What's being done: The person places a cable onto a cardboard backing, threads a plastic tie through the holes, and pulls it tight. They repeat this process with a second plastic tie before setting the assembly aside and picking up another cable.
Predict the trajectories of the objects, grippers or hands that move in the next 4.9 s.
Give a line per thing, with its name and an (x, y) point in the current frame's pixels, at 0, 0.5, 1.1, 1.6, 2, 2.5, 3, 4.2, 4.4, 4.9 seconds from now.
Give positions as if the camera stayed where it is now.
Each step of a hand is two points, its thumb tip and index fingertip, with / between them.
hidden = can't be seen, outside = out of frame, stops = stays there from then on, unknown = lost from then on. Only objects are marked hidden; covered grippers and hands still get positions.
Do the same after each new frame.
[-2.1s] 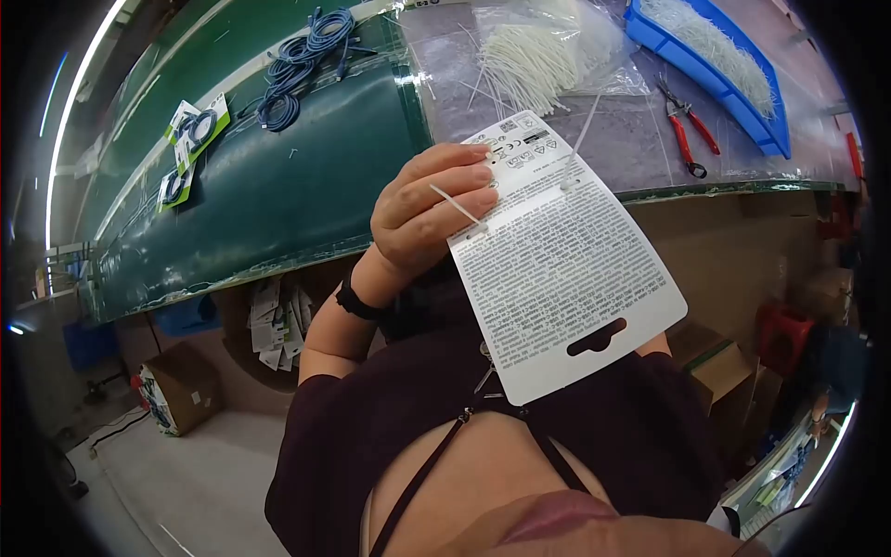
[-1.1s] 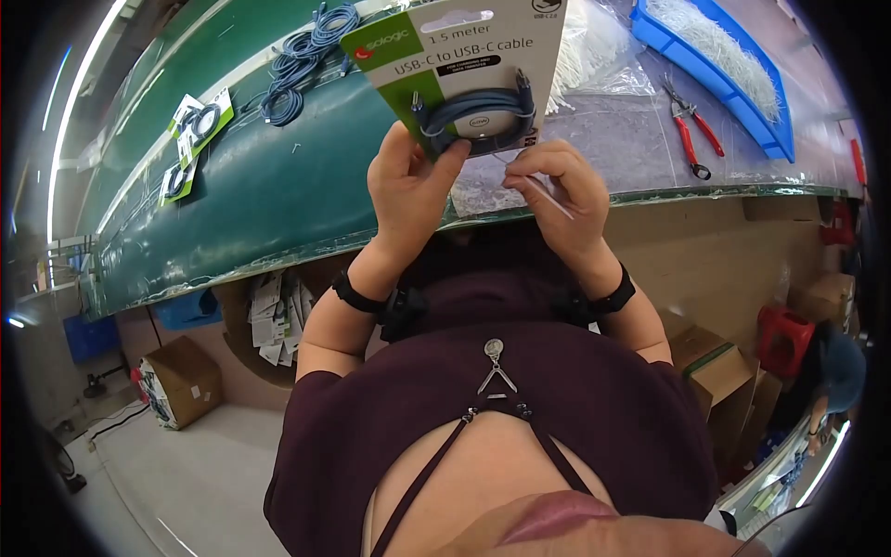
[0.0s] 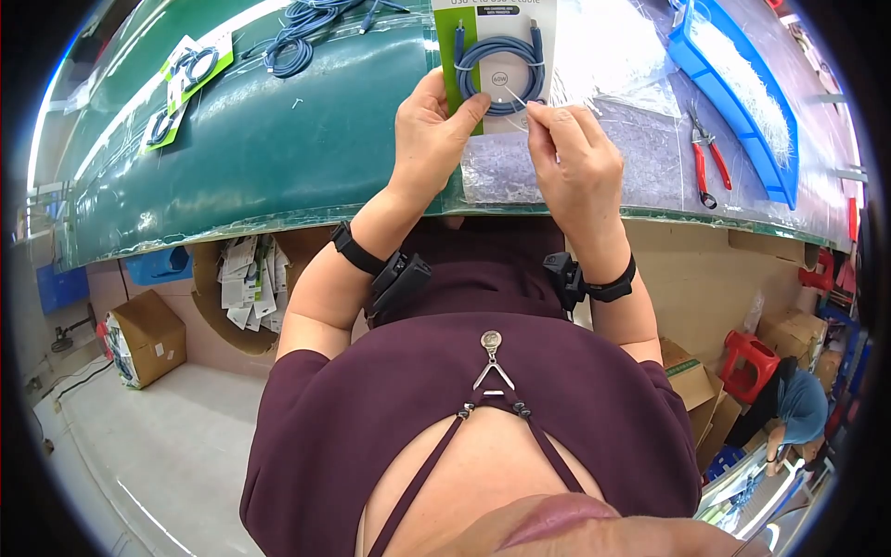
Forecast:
backing card with blue cable attached: (494, 53) (505, 48) (517, 47) (506, 69) (514, 77) (511, 78) (506, 75) (483, 65) (425, 58) (169, 77)
white zip tie: (518, 100) (508, 106) (505, 111) (514, 141) (524, 153) (512, 152) (520, 142) (505, 124) (446, 119) hidden
right hand: (538, 120)/(536, 110) (528, 130)/(531, 127) (520, 127)/(523, 125) (543, 115)/(550, 78) (519, 143)/(531, 89) (522, 146)/(533, 102) (528, 132)/(530, 106) (511, 122)/(511, 99) (521, 106)/(521, 98) (522, 103)/(526, 99)

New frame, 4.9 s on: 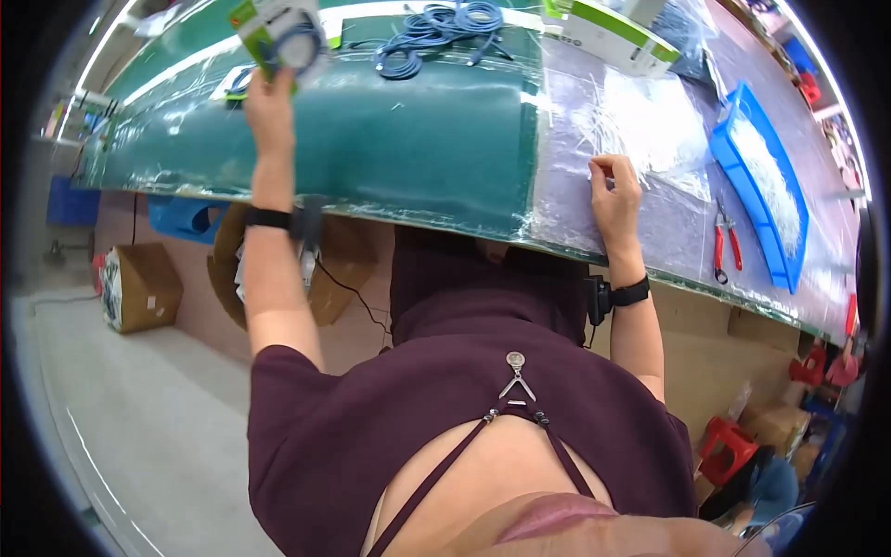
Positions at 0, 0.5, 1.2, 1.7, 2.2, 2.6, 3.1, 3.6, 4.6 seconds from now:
backing card with blue cable attached: (283, 33) (335, 31) stops
coiled blue USB cable: (398, 63) (399, 57) (497, 139) (604, 129) (589, 147) (589, 176) (586, 189) (582, 185) (592, 293)
left hand: (294, 68)/(279, 64) (416, 76)/(405, 63) (471, 157)/(482, 146) (571, 163)/(592, 149) (575, 122)/(581, 122) (599, 166)/(586, 180) (597, 175)/(575, 190) (585, 172)/(566, 174) (556, 195)/(590, 253)
right hand: (595, 165)/(599, 162) (591, 168)/(595, 165) (588, 150)/(588, 134) (627, 146)/(606, 129) (626, 158)/(605, 146) (606, 175)/(596, 166) (606, 183)/(604, 176) (614, 178)/(609, 164) (635, 276)/(594, 253)

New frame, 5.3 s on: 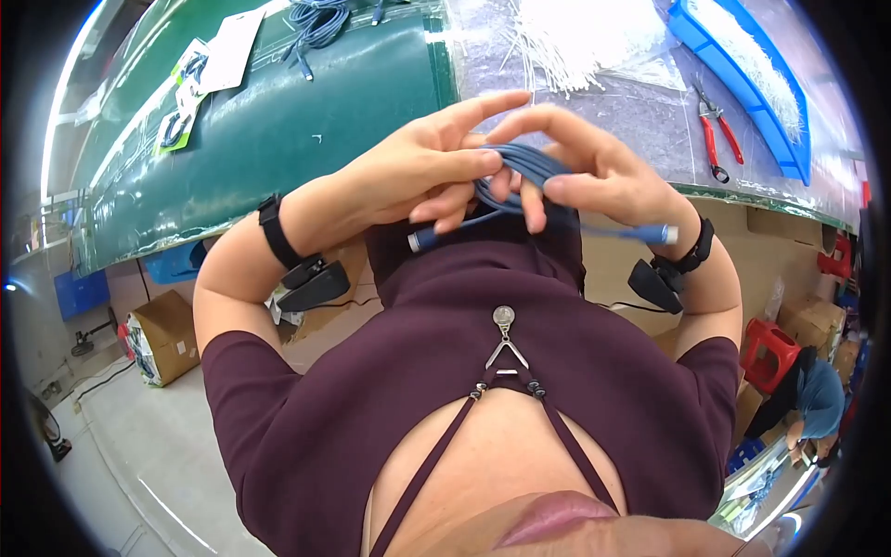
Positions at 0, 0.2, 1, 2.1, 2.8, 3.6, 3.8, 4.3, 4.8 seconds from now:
coiled blue USB cable: (522, 181) (528, 259) (515, 238) (502, 102) (512, 121) (527, 125) (581, 118) (617, 104) (621, 107)
left hand: (498, 153)/(511, 113) (475, 267)/(523, 169) (467, 210)/(513, 164) (450, 87)/(478, 98) (486, 104)/(504, 117) (516, 98)/(514, 122) (527, 83)/(521, 102) outside outside
right hand: (555, 201)/(506, 167) (583, 246)/(534, 191) (576, 204)/(563, 239) (562, 128)/(535, 106) (533, 128)/(527, 99) (544, 133)/(529, 138) (594, 128)/(574, 130) (624, 121)/(611, 105) (630, 125)/(622, 107)

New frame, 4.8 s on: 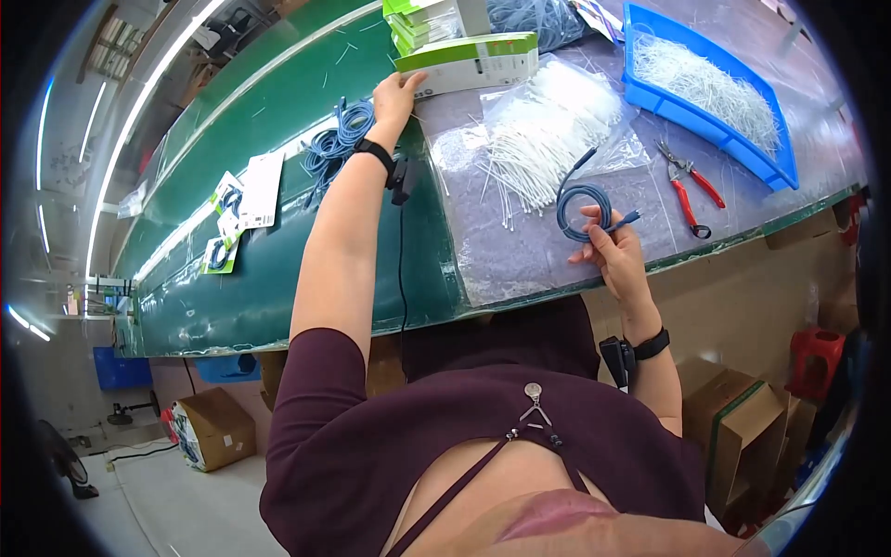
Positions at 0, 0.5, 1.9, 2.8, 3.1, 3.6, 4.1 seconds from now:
coiled blue USB cable: (583, 212) (497, 177) (476, 210) (474, 211) (470, 212) (486, 211) (485, 215)
green and white backing card: (468, 64) (460, 111) (494, 208) (497, 213) (499, 219) stops
left hand: (427, 77)/(407, 85) (414, 131)/(421, 114) (471, 220)/(471, 204) (469, 225)/(473, 214) (471, 225)/(476, 216) (466, 228)/(480, 221) (457, 237)/(484, 243)
right hand: (593, 227)/(585, 210) (515, 188)/(513, 177) (493, 244)/(460, 179) (495, 244)/(495, 242) (487, 240)/(476, 216) (483, 248)/(464, 184) (478, 240)/(473, 178)

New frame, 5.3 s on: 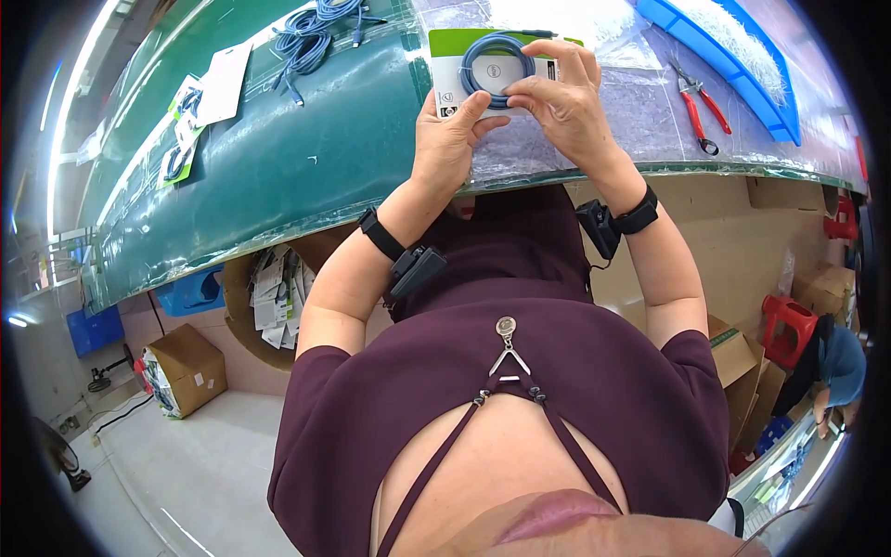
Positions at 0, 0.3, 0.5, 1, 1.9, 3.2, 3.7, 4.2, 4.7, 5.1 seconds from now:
coiled blue USB cable: (497, 71) (498, 76) (497, 77) (489, 75) (364, 74) (404, 23) (418, 16) (409, 20) (403, 26) (433, 30)
green and white backing card: (507, 75) (510, 83) (511, 85) (504, 86) (388, 77) (445, 13) (465, 10) (455, 13) (447, 13) (470, 32)
white zip tie: hidden hidden hidden hidden hidden (551, 17) (487, 58) (468, 61) (468, 69) (473, 78)
left hand: (483, 92)/(473, 75) (484, 100)/(481, 84) (484, 102)/(490, 88) (479, 99)/(482, 83) (363, 96)/(352, 82) (391, 50)/(395, 44) (396, 44)/(415, 43) (396, 48)/(411, 45) (403, 52)/(416, 46) (424, 58)/(435, 51)
right hand: (516, 103)/(514, 87) (514, 107)/(507, 92) (518, 110)/(507, 96) (509, 116)/(496, 97) (563, 59)/(568, 53) (553, 21)/(549, 16) (499, 63)/(498, 54) (483, 67)/(482, 58) (472, 70)/(473, 51) (489, 73)/(493, 47)

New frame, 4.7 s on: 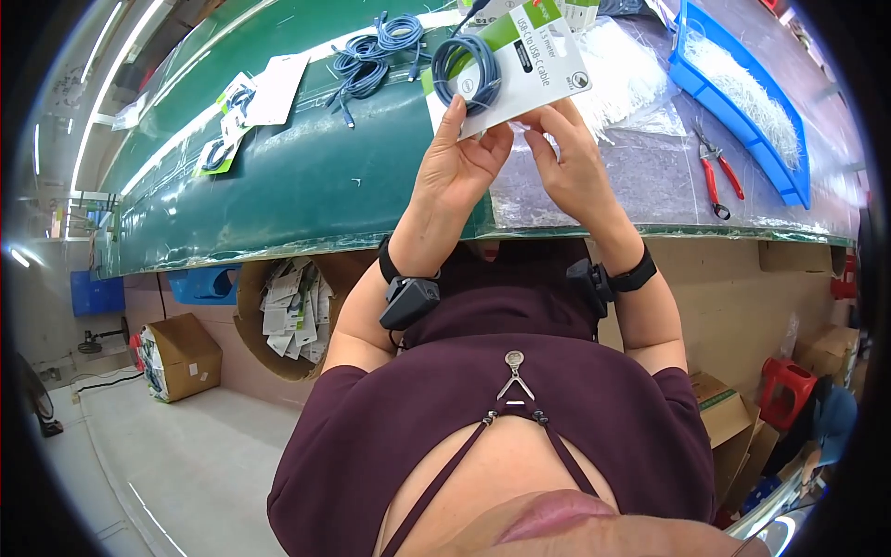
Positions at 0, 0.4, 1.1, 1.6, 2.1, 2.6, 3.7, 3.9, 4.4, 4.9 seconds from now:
coiled blue USB cable: (466, 75) (492, 84) (508, 94) (515, 104) (535, 106) (603, 178) hidden hidden hidden hidden
green and white backing card: (507, 70) (524, 90) (518, 99) (520, 105) (535, 106) (577, 167) (613, 203) (618, 226) (621, 237) (611, 232)
white zip tie: (519, 125) (523, 135) (529, 153) hidden hidden hidden hidden hidden hidden hidden
left hand: (464, 100)/(474, 95) (482, 109)/(490, 103) (497, 122)/(491, 105) (492, 123)/(493, 106) (509, 131)/(503, 111) (545, 183)/(545, 154) (568, 220)/(582, 192) (568, 243)/(588, 220) (561, 250)/(587, 238) (560, 249)/(573, 220)
right hand: (523, 127)/(526, 110) (535, 130)/(542, 107) (545, 137)/(530, 116) (567, 138)/(535, 124) (554, 156)/(549, 155) (562, 186)/(565, 179) (556, 226)/(556, 202) (555, 242)/(546, 192) (563, 239)/(537, 188) (550, 250)/(538, 200)

